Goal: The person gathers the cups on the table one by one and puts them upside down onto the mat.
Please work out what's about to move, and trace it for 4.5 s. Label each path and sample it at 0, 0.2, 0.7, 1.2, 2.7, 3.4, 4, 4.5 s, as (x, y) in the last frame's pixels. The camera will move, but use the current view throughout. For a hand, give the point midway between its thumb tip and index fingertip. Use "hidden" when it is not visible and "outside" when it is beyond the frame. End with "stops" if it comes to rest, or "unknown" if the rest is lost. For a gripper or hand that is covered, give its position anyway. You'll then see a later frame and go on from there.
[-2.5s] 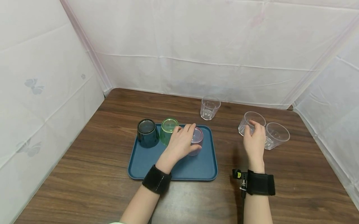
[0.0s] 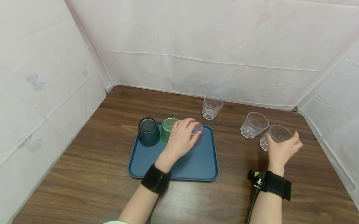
clear faceted cup: (276, 138) (276, 138) (277, 137) (273, 134) (243, 127) (228, 125) (212, 127) (206, 127)
left hand: (195, 129) (194, 129) (194, 132) (194, 133) (195, 125) (196, 123) (197, 121) (194, 118)
right hand: (279, 133) (280, 132) (281, 128) (276, 124) (251, 115) (237, 114) (222, 116) (217, 116)

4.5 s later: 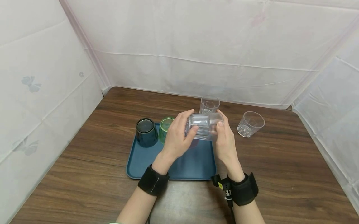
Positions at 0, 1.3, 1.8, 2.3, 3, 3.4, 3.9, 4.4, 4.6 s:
clear faceted cup: (204, 126) (199, 128) (196, 129) (196, 131) (196, 132) (196, 133) (196, 133) stops
left hand: (192, 118) (188, 120) (187, 120) (188, 122) (191, 124) (191, 125) (192, 126) stops
right hand: (214, 115) (206, 118) (207, 119) (206, 120) (205, 121) (205, 121) (203, 121) stops

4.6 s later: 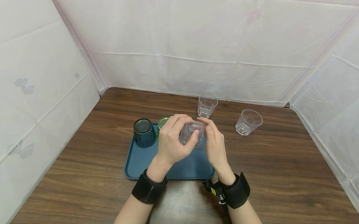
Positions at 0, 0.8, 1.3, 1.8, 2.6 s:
clear faceted cup: (192, 134) (191, 137) (190, 138) (187, 141) (175, 145)
left hand: (191, 127) (189, 127) (189, 127) (187, 131) (180, 134)
right hand: (198, 121) (195, 124) (193, 126) (193, 127) (201, 124)

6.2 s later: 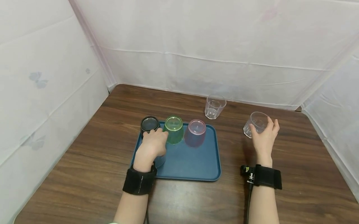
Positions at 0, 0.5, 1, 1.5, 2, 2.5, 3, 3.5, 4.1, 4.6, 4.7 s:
clear faceted cup: (257, 125) (256, 125) (257, 127) (257, 130) (257, 128) (256, 126) (253, 124) (249, 123) (242, 122) (235, 122) (233, 122)
left hand: (162, 143) (161, 147) (158, 146) (157, 144) (160, 135) (164, 129) (166, 126) (170, 123) (171, 120) (179, 117) (180, 118)
right hand: (257, 121) (257, 121) (258, 122) (257, 123) (259, 121) (260, 119) (262, 118) (261, 118) (251, 120) (244, 118) (242, 118)

